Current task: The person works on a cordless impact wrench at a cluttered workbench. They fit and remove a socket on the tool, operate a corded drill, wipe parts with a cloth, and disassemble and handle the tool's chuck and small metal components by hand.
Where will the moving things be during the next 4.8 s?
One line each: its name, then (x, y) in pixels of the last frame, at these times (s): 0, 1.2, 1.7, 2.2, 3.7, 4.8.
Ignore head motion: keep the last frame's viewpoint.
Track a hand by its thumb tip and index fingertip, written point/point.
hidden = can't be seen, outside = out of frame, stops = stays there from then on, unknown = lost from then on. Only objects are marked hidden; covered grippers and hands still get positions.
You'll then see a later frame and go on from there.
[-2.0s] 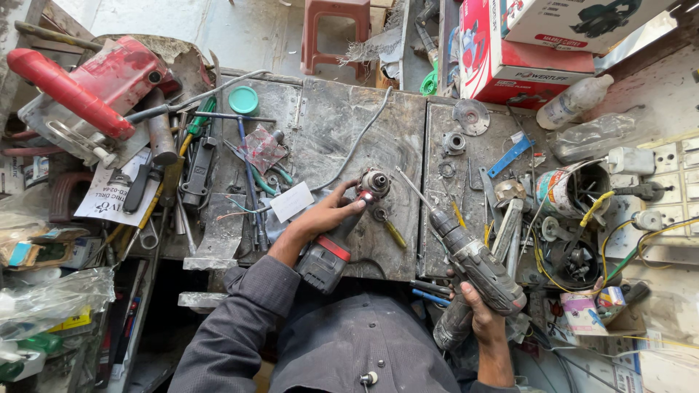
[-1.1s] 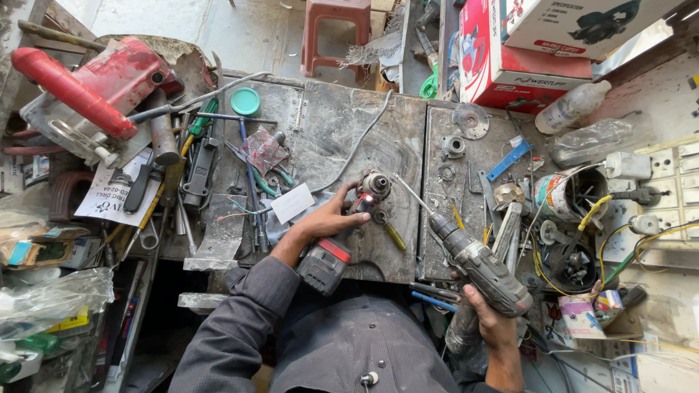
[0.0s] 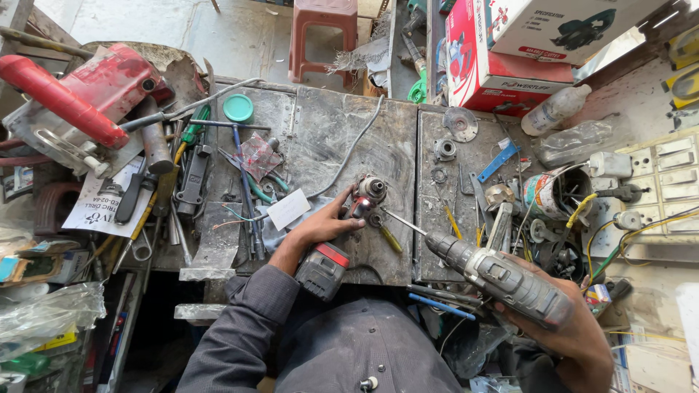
red and black cordless impact wrench: (356, 209) (338, 182) (330, 188) (359, 195) (356, 219) (353, 221)
grey drill with long screwdriver bit: (507, 282) (415, 236) (408, 237) stops
black and red battery pack: (322, 272) (355, 270) (385, 249) (386, 257) (474, 190) (473, 201)
left hand: (368, 224)/(357, 178) (364, 205)/(366, 197) (362, 186)/(354, 184) (381, 208)/(359, 189) (371, 240)/(370, 232) (361, 233)/(333, 204)
right hand: (499, 311)/(500, 261) (435, 259)/(417, 222) (408, 256)/(415, 227) (401, 251)/(373, 249) (480, 192)/(489, 187) (479, 220)/(496, 215)

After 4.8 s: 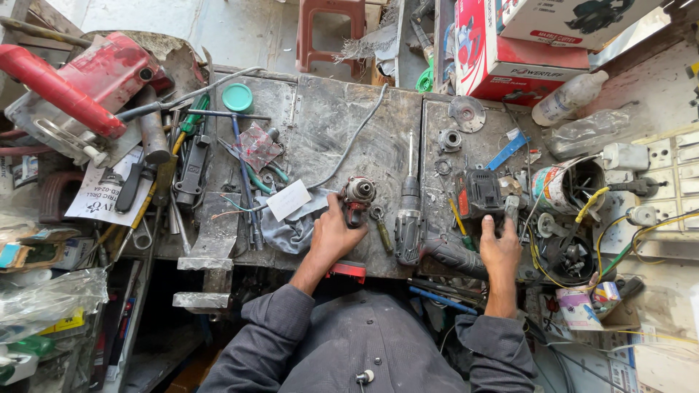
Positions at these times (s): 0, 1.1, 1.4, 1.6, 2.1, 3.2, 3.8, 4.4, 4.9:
red and black cordless impact wrench: (355, 213) (359, 201) (361, 199) (361, 197) (359, 195) (363, 198) (366, 196) (368, 195) (371, 200)
blue-grey cloth rag: (291, 226) (291, 226) (284, 228) (294, 230) (326, 222) (331, 221) (325, 225) (332, 225) (335, 228)
left hand: (364, 226)/(335, 196) (371, 219)/(346, 173) (371, 216)/(350, 174) (371, 219)/(353, 173) (375, 220)/(352, 180) (375, 224)/(358, 184) (377, 222)/(369, 191) (380, 221)/(374, 190) (387, 224)/(362, 184)
right hand: (485, 214)/(503, 209) (319, 215)/(318, 209) (309, 208)/(309, 204) (344, 230)/(343, 220) (382, 196)/(372, 183) (376, 183)/(370, 184) (382, 198)/(376, 184) (388, 201)/(382, 188) (395, 209)/(390, 193)

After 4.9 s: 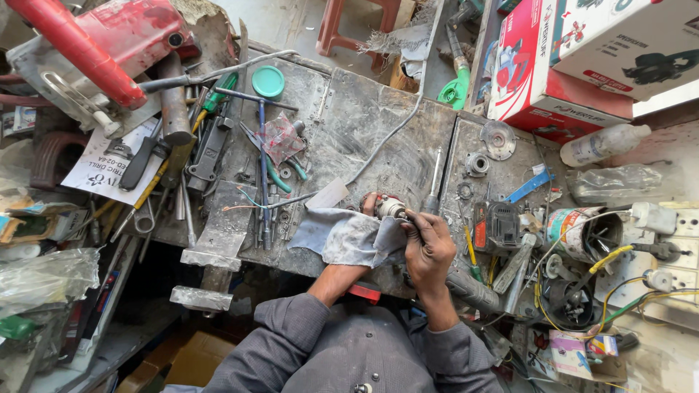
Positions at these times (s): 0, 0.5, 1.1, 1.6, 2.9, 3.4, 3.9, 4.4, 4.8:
red and black cordless impact wrench: (386, 210) (384, 220) (386, 221) (384, 222) (383, 222) (389, 228) (390, 230) stops
grey drill with long screwdriver bit: (461, 286) (461, 286) (461, 286) (461, 286) (550, 282) (601, 337) (537, 311) (520, 286) (530, 293)
blue-grey cloth rag: (349, 237) (350, 243) (350, 245) (333, 232) (323, 216) stops
left hand: (397, 237)/(380, 191) (400, 249)/(372, 200) (402, 246)/(377, 202) (384, 248)/(374, 203) (401, 229)/(401, 195) (398, 236)/(402, 199) (398, 237)/(402, 199) (402, 239)/(405, 202) (406, 241)/(404, 195)
right hand: (412, 225)/(411, 209) (414, 235)/(410, 219) (414, 239)/(412, 224) (335, 267)/(330, 251) (529, 311)/(529, 272) (564, 370)/(569, 312) (527, 360)/(512, 296) (499, 331)/(485, 261) (506, 337)/(497, 272)

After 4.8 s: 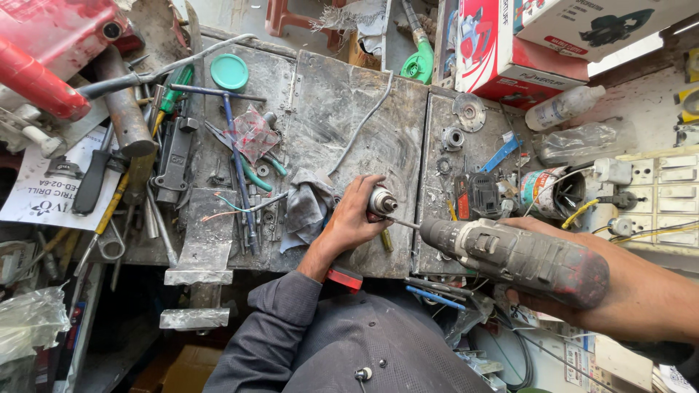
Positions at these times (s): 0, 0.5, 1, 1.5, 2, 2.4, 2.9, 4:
grey drill with long screwdriver bit: (519, 260) (555, 270) (508, 247) (488, 257) (484, 237) (492, 240) (520, 216) (491, 181)
left hand: (389, 222)/(382, 177) (388, 221)/(372, 172) (392, 221)/(376, 174) (393, 219)/(375, 176) (390, 215)/(369, 174) (391, 212)/(370, 168) (392, 214)/(377, 170) (390, 214)/(377, 175)
right hand: (500, 304)/(484, 242) (542, 304)/(512, 242) (504, 292)/(479, 234) (496, 300)/(466, 224) (474, 284)/(444, 216) (482, 287)/(455, 222) (517, 269)/(494, 227) (484, 230)/(457, 199)

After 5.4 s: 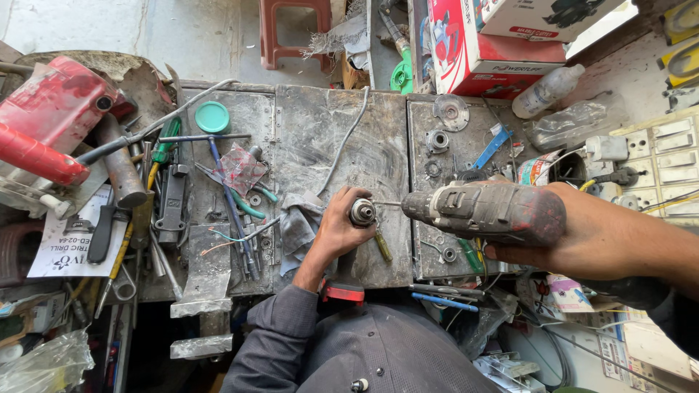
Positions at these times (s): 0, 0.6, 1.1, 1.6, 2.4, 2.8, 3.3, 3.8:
grey drill with long screwdriver bit: (486, 212) (481, 220) (477, 188) (490, 193) (498, 249) (493, 253) (495, 255) (480, 248)
right hand: (497, 262)/(468, 236) (486, 262)/(446, 207) (483, 236)/(464, 213) (488, 243)/(470, 222) (504, 298)/(473, 266) (494, 300)/(457, 239) (497, 299)/(457, 239) (487, 293)/(468, 232)

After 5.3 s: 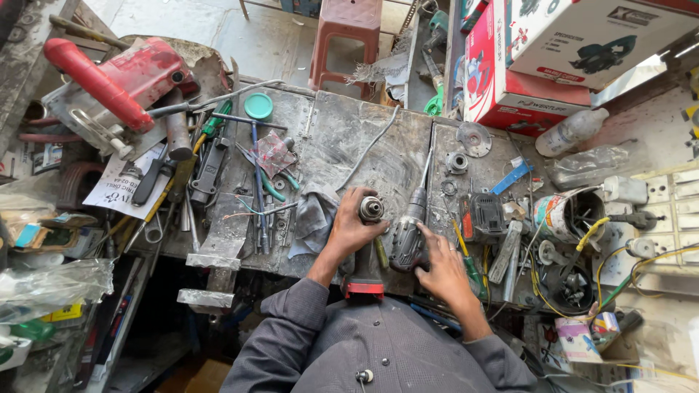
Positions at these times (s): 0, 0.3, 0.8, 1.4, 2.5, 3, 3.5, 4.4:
left hand: (386, 223)/(375, 195) (371, 222)/(366, 194) (356, 205)/(361, 198) (339, 218)/(343, 215) (342, 169)/(339, 163) (332, 166)/(337, 156) (341, 213)/(344, 192) (382, 247)/(363, 199)
right hand: (420, 270)/(421, 222) (398, 211)/(394, 197) (384, 203)/(379, 197) (377, 235)/(381, 226) (340, 172)/(344, 166) (337, 171)/(332, 159) (345, 169)/(335, 161) (372, 238)/(368, 208)

